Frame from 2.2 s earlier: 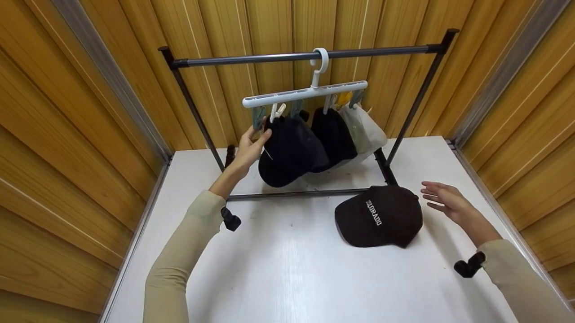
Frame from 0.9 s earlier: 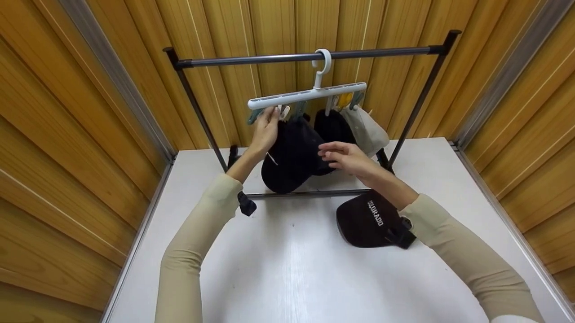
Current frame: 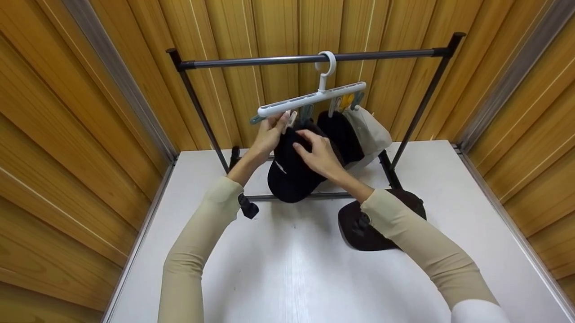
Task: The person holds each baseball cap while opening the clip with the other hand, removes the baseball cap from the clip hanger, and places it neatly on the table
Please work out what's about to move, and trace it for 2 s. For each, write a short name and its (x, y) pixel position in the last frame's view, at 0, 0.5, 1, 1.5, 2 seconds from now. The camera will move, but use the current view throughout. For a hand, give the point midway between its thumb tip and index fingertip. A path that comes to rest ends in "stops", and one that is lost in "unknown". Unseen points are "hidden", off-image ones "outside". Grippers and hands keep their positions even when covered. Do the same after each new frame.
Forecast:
navy baseball cap with white R: (292, 168) (292, 171) (298, 195) (310, 204) (333, 209)
left hand: (295, 117) (294, 115) (293, 114) (276, 130) (248, 160)
right hand: (299, 141) (293, 152) (295, 167) (306, 171) (334, 175)

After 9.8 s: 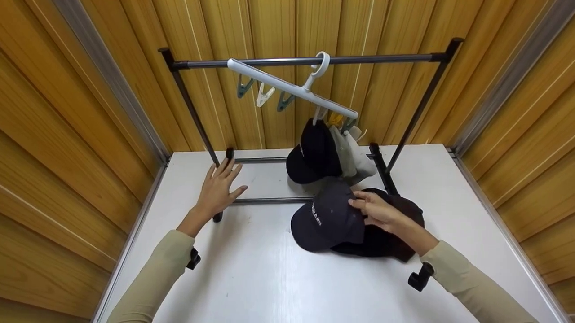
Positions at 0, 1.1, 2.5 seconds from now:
left hand: (249, 179) (242, 186) (317, 119)
right hand: (351, 202) (368, 210) (347, 163)

